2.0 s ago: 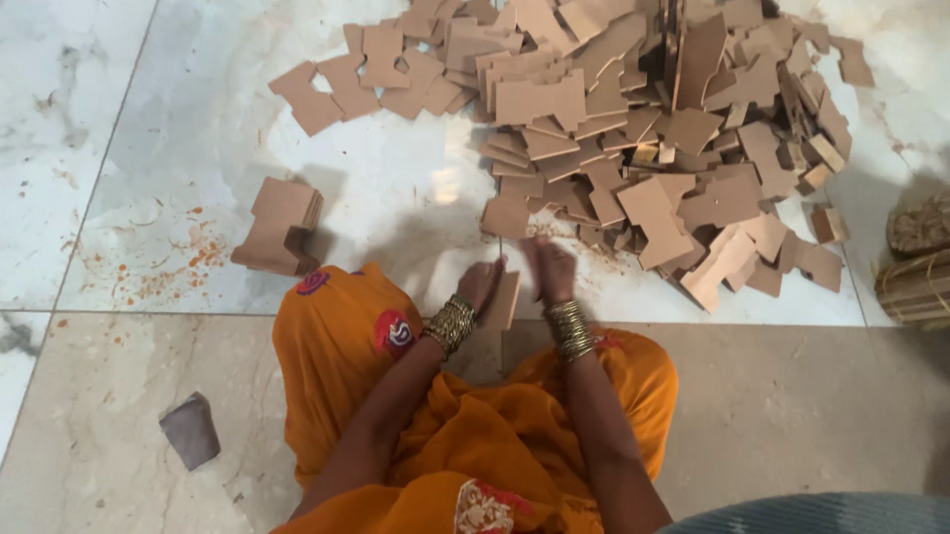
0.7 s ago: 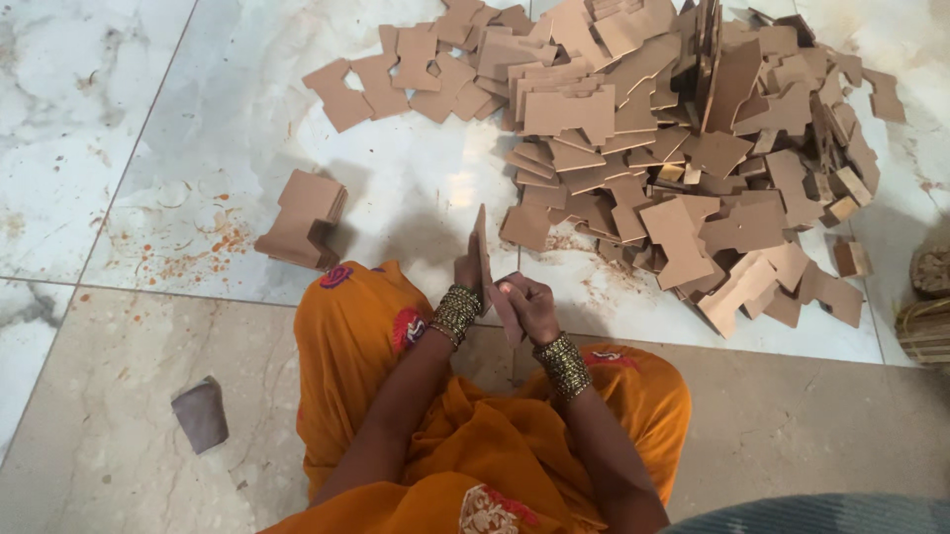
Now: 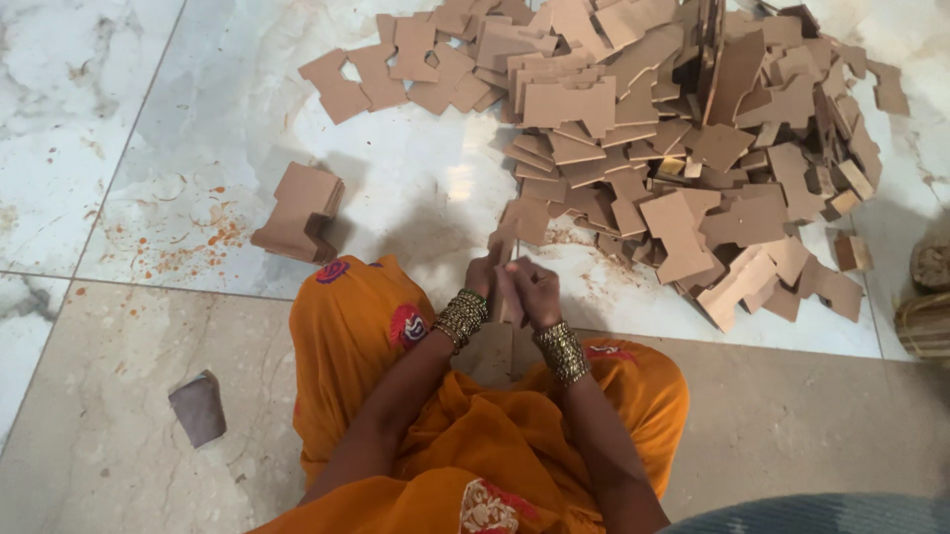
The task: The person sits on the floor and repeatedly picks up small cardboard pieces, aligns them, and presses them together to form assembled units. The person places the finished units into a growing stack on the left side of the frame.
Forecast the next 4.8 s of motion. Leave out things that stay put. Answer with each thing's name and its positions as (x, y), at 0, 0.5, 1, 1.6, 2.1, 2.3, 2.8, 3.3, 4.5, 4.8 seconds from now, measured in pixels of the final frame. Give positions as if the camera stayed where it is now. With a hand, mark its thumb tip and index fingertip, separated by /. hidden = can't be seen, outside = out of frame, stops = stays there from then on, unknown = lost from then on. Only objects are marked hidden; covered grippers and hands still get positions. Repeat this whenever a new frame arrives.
notched brown cardboard piece: (502, 267) (508, 296) (508, 291) (515, 284) (476, 218) (482, 218) (477, 245) (333, 139) (293, 206) (297, 200)
dark brown sandpaper piece: (509, 294) (526, 292) (529, 287) (555, 268) (567, 270) (570, 271) (566, 271) (562, 271) (557, 277) (555, 278)
left hand: (505, 226)/(514, 265) (537, 261)/(527, 261) (536, 254)/(539, 244) (532, 246)/(529, 265) (481, 214)/(474, 202) (483, 217)/(474, 203) (482, 230)/(473, 220) (324, 150)/(281, 135) (289, 231)/(247, 209) (309, 218)/(239, 193)
right hand: (507, 260)/(505, 273) (517, 255)/(522, 266) (527, 256)/(527, 254) (549, 238)/(554, 240) (572, 231)/(582, 237) (573, 234)/(582, 238) (564, 232)/(577, 241) (559, 235)/(573, 239) (550, 244)/(562, 244) (549, 242)/(563, 241)

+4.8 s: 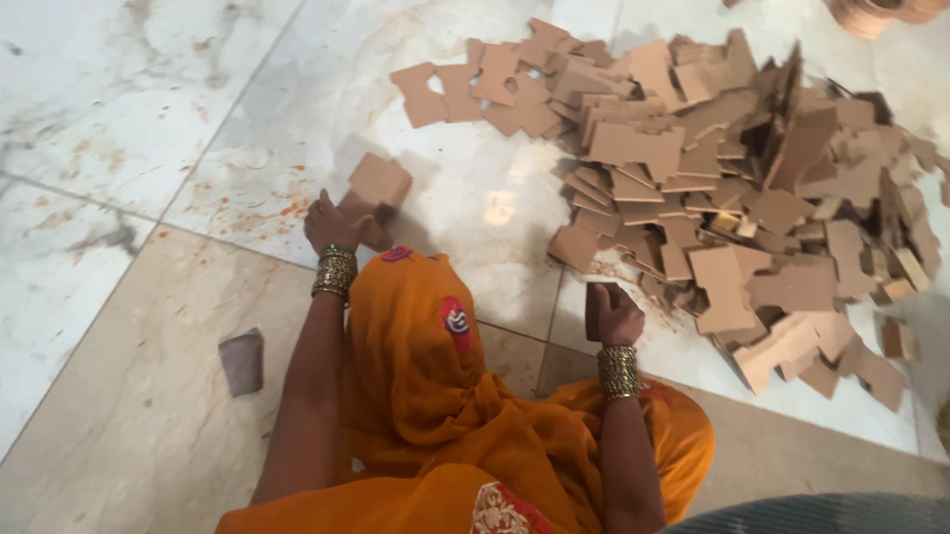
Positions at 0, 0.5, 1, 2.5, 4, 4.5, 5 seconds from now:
notched brown cardboard piece: (721, 288) (721, 288) (721, 288) (716, 286) (542, 276) (541, 292) (547, 295)
dark brown sandpaper piece: (597, 311) (688, 321) (764, 375) (697, 323) (539, 334) (551, 308) (569, 286)
left hand: (376, 211)/(320, 178) (458, 199)/(429, 158) (619, 268)/(623, 244) (565, 285)/(572, 277) (558, 229)/(558, 268) (563, 237)/(566, 272) (576, 242)/(572, 281)
right hand: (597, 276)/(610, 277) (717, 291)/(722, 300) (806, 353)/(786, 358) (710, 300)/(719, 299) (527, 307)/(525, 306) (542, 277)/(549, 278) (566, 255)/(562, 262)

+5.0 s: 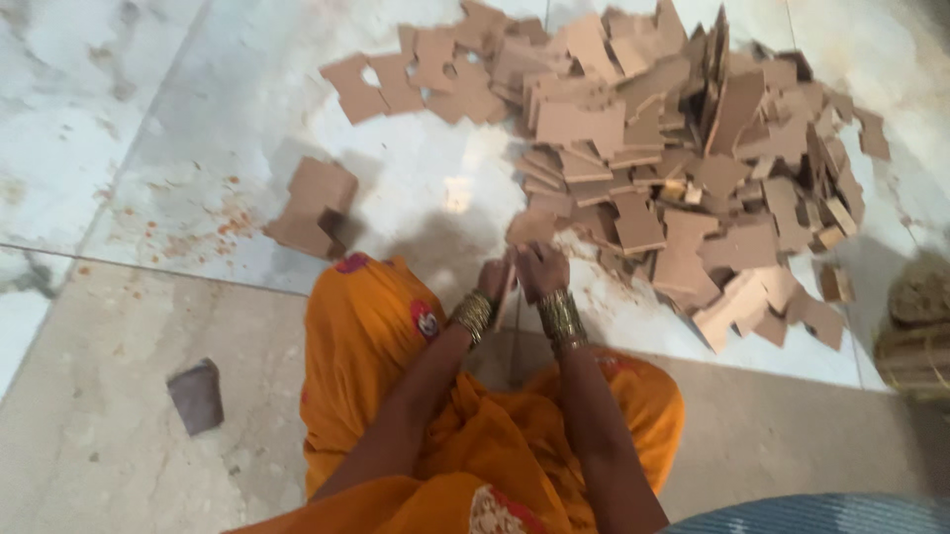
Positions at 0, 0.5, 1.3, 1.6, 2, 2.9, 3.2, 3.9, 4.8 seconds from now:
notched brown cardboard piece: (505, 285) (495, 271) (522, 290) (531, 288) (527, 293) (528, 280) (532, 283) (538, 280) (522, 288)
dark brown sandpaper piece: (525, 273) (515, 302) (541, 297) (544, 296) (550, 294) (548, 295) (541, 300) (525, 308) (545, 292)
left hand: (526, 230)/(527, 268) (503, 216)/(521, 228) (527, 302)/(525, 288) (533, 295)/(528, 286) (533, 289)/(539, 271) (525, 291)/(521, 276) (509, 293)/(531, 276) (524, 290)/(523, 294) (523, 292)/(519, 275)
right hand: (519, 243)/(516, 250) (520, 263)/(517, 270) (541, 254)/(533, 265) (538, 258)/(531, 268) (543, 258)/(549, 263) (548, 261)/(548, 269) (539, 265)/(546, 266) (530, 274)/(535, 274) (539, 264)/(540, 266)

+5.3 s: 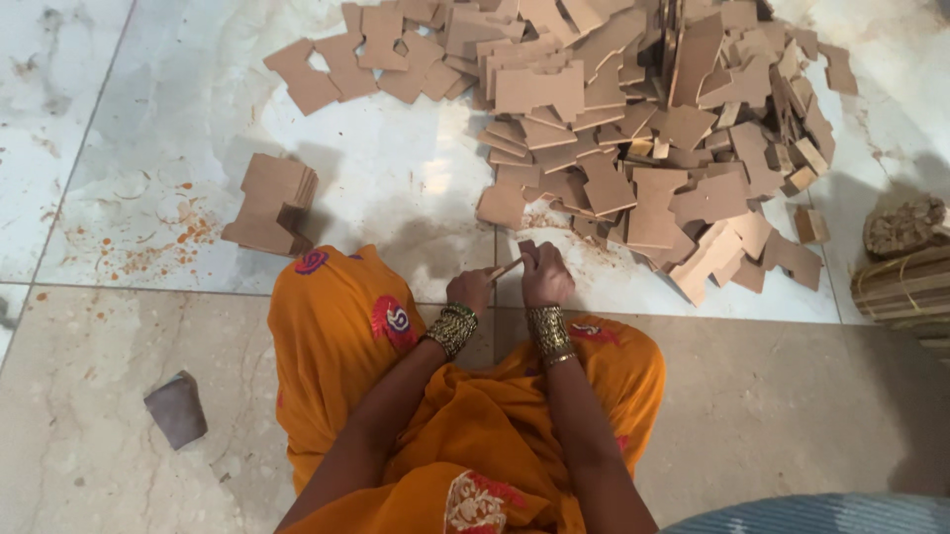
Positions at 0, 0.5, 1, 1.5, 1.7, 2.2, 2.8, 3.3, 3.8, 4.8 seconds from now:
dark brown sandpaper piece: (528, 263) (543, 260) (550, 255) (516, 269) (518, 267) (524, 271) (525, 272) (525, 277) (530, 268) (549, 261)
left hand: (502, 274)/(507, 259) (497, 273)/(502, 259) (498, 274)/(502, 260) (496, 272)/(503, 258) (492, 269)/(504, 257) (493, 274)/(497, 258) (497, 295)/(499, 276) (511, 300)/(498, 285) (500, 294)/(495, 292) (495, 288)/(494, 280)
right hand: (518, 248)/(538, 249) (530, 242)/(543, 247) (541, 237)/(554, 242) (515, 255)/(510, 252) (519, 252)/(519, 248) (520, 246)/(520, 242) (516, 241)/(523, 243) (518, 249)/(530, 251) (521, 238)/(532, 243) (548, 220)/(554, 228)

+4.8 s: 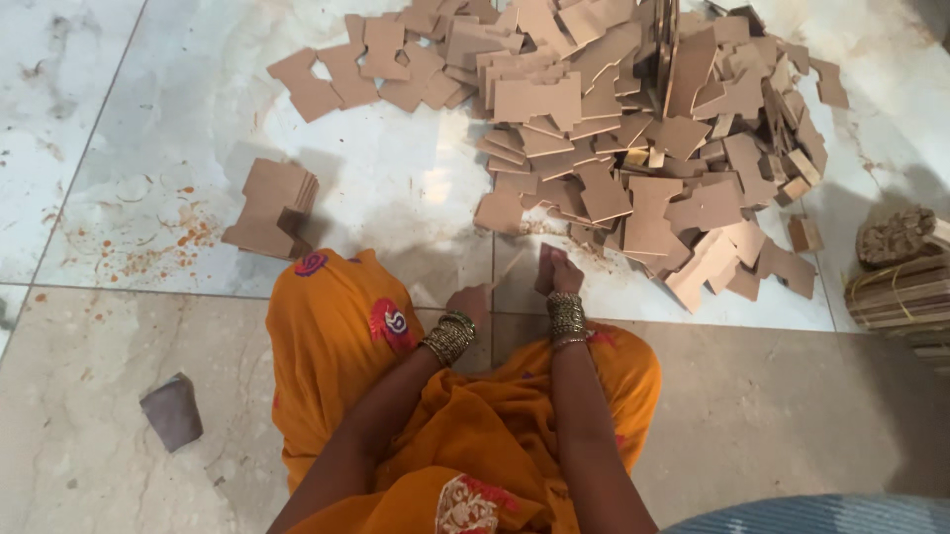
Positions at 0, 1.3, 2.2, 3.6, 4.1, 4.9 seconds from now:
notched brown cardboard piece: (508, 273) (505, 270) (507, 266) (502, 249) (515, 237) (504, 263)
dark brown sandpaper piece: (546, 268) (535, 261) (532, 265) (513, 278) (511, 279) (517, 283)
left hand: (492, 295)/(492, 287) (503, 272)/(516, 245) (516, 275)/(513, 242) (501, 284)/(503, 244) (513, 273)/(521, 237) (500, 270)/(506, 258)
right hand: (545, 228)/(551, 236) (527, 242)/(527, 243) (534, 225)/(517, 241) (510, 239)/(509, 238) (511, 239)/(506, 241) (514, 248)/(510, 249)

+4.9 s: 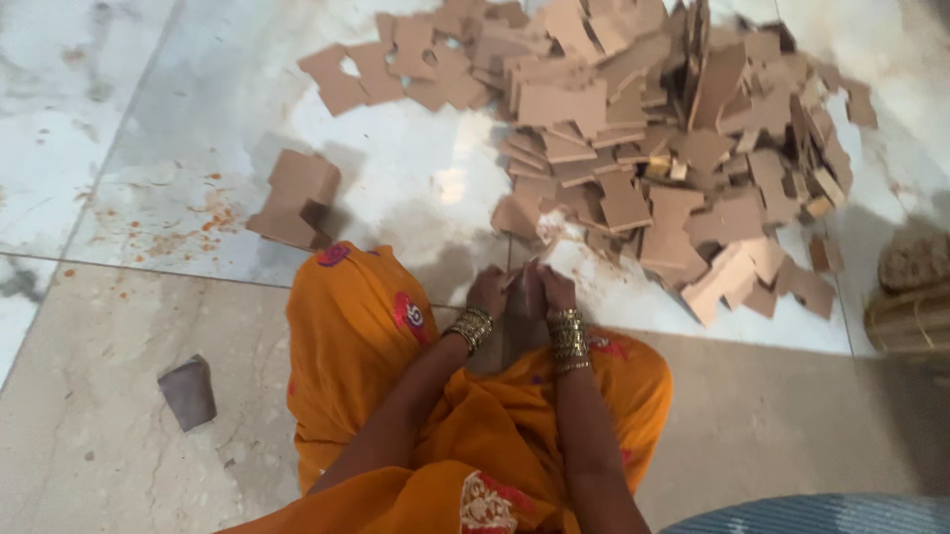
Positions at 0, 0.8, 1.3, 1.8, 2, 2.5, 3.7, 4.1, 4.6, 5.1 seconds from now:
dark brown sandpaper piece: (533, 288) (534, 284) (541, 284) (544, 285) (535, 287) (538, 280) (546, 265) (546, 262) (543, 280) (549, 274)
left hand: (517, 274)/(524, 262) (506, 280)/(525, 265) (505, 282)/(527, 262) (512, 279)/(525, 265) (520, 275)/(530, 262) (513, 276)/(522, 263) (497, 277)/(510, 266) (510, 265)/(501, 255) (522, 277)/(521, 260) (520, 276)/(518, 261)
right hand: (532, 253)/(528, 253) (533, 251)/(541, 259) (534, 255)/(543, 260) (538, 249)/(546, 257) (527, 253)/(540, 261) (534, 246)/(549, 252) (545, 251)/(549, 250) (540, 248)/(553, 246) (536, 257)/(551, 257) (544, 252)/(565, 252)

